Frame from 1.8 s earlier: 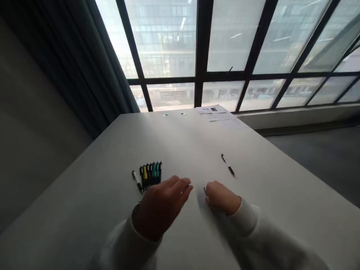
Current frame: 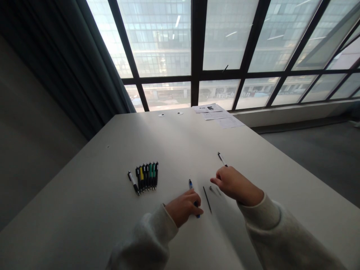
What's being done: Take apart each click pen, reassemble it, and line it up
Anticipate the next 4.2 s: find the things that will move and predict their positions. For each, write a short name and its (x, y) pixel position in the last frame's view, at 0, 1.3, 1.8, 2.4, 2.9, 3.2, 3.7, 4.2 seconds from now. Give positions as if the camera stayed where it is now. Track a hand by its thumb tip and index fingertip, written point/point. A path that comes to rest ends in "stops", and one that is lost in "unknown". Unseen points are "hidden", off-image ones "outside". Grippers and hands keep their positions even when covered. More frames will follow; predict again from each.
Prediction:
blue click pen: (194, 199) (199, 201) (199, 202) (197, 199) (182, 193) (194, 199) (216, 223) (218, 226)
thin ink refill: (207, 200) (207, 200) (207, 200) (207, 200) (209, 193) (216, 187) (229, 189) (231, 193)
left hand: (197, 209)/(205, 216) (197, 201)/(201, 197) (196, 201)/(199, 199) (195, 201)/(203, 201) (186, 194)/(185, 187) (198, 196)/(198, 188) (220, 215)/(222, 218) (223, 218)/(225, 223)
right hand: (211, 180)/(218, 185) (223, 192)/(222, 194) (223, 191)/(222, 193) (212, 211)/(214, 209) (220, 204)/(219, 206) (228, 200)/(224, 199) (249, 181)/(241, 179) (245, 180)/(239, 178)

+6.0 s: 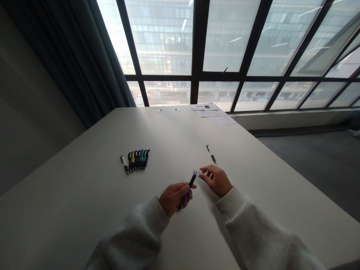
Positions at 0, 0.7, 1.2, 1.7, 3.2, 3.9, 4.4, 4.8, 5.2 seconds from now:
silver pen tip cone: (194, 172) (194, 172) (194, 172) (194, 172) (202, 170) (199, 176) (199, 176) (200, 180) (201, 180)
left hand: (191, 186)/(196, 188) (189, 184)/(193, 184) (193, 190)/(197, 191) (194, 190)/(198, 192) (190, 186)/(193, 188) (192, 188)/(195, 191) (192, 188)/(195, 191) (193, 190)/(196, 194) (195, 191)/(197, 195)
right hand: (199, 175)/(199, 171) (206, 174)/(200, 174) (206, 169)/(205, 169) (204, 171)/(204, 172) (202, 171)/(202, 167) (201, 177)/(199, 171) (198, 178)/(197, 177) (199, 182)/(198, 180) (197, 180)/(209, 191)

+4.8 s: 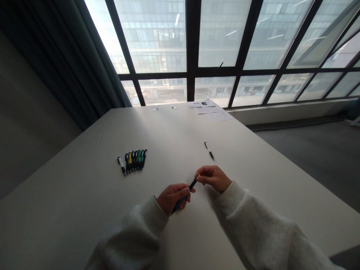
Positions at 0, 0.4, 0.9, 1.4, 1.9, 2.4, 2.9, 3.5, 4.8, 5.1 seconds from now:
blue click pen: (186, 194) (187, 193) (188, 194) (188, 194) (188, 195) (185, 186) (184, 169) (178, 173) (203, 151) (204, 152)
left hand: (190, 188)/(194, 192) (192, 189)/(195, 192) (193, 190)/(196, 194) (193, 190)/(196, 193) (193, 190)/(195, 193) (189, 189)/(188, 183) (180, 144)/(185, 160) (178, 149)/(175, 161) unknown
right hand: (196, 179)/(196, 177) (194, 177)/(207, 188) (196, 174)/(206, 184) (198, 172)/(200, 181) (196, 177)/(199, 179) (194, 174)/(204, 179) (185, 188)/(189, 194) (188, 187)/(185, 192) (206, 159)/(209, 162) (205, 159)/(209, 163)

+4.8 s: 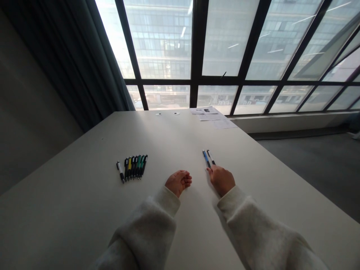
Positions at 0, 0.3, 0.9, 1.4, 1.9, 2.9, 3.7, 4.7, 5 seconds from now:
black click pen: (144, 166) (144, 166) (144, 166) (144, 166) (144, 166) (144, 166) (144, 165) (182, 173) (186, 145)
right hand: (209, 168)/(212, 172) (208, 169)/(212, 173) (211, 168)/(213, 170) (211, 167)/(213, 170) (211, 167)/(213, 170) (211, 167)/(214, 169) (207, 167)/(210, 172) (197, 174)/(198, 174) (210, 149)/(211, 145)

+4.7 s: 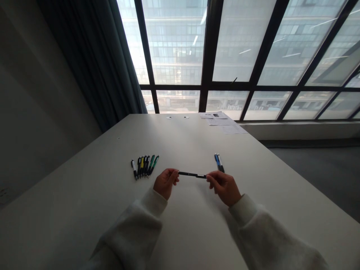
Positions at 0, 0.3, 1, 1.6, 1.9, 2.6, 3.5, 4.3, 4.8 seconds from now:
black click pen: (192, 175) (199, 148) (201, 143) (202, 147) (207, 150) (205, 155) (204, 160) (187, 150) (180, 166)
left hand: (178, 170)/(178, 173) (179, 146)/(178, 146) (162, 148)/(156, 140) (160, 150)/(159, 147) (161, 151)/(165, 154) (160, 151)/(162, 170) (161, 150)/(156, 180) (167, 148)/(176, 152) (187, 158)/(190, 153)
right hand: (207, 177)/(207, 178) (222, 153)/(223, 150) (239, 154)/(248, 147) (243, 152)/(245, 146) (247, 151)/(245, 151) (247, 152)/(243, 164) (242, 153)/(244, 177) (214, 165)/(219, 184) (184, 198)/(191, 207)

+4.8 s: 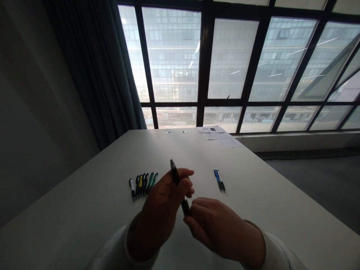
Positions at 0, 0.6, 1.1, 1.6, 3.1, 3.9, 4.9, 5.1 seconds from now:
black click pen: (181, 189) (203, 194) (200, 191) (199, 194) (185, 183) (189, 187) (194, 195) (191, 191)
silver pen tip cone: hidden hidden (210, 188) (208, 192) (210, 199) (209, 204) stops
small pen spring: hidden hidden hidden hidden hidden hidden (209, 182) (217, 182)
left hand: (187, 180)/(190, 174) (208, 198)/(212, 195) (202, 193)/(209, 196) (205, 194)/(209, 197) (189, 176)/(190, 181) (195, 179)/(194, 183) (202, 190)/(200, 195) (198, 187)/(198, 191)
right hand: (185, 221)/(193, 231) (206, 188)/(216, 200) (208, 191)/(207, 192) (208, 193)/(211, 199) (210, 201)/(209, 200) (205, 187)/(202, 186) (214, 174)/(215, 178) (217, 179)/(219, 183)

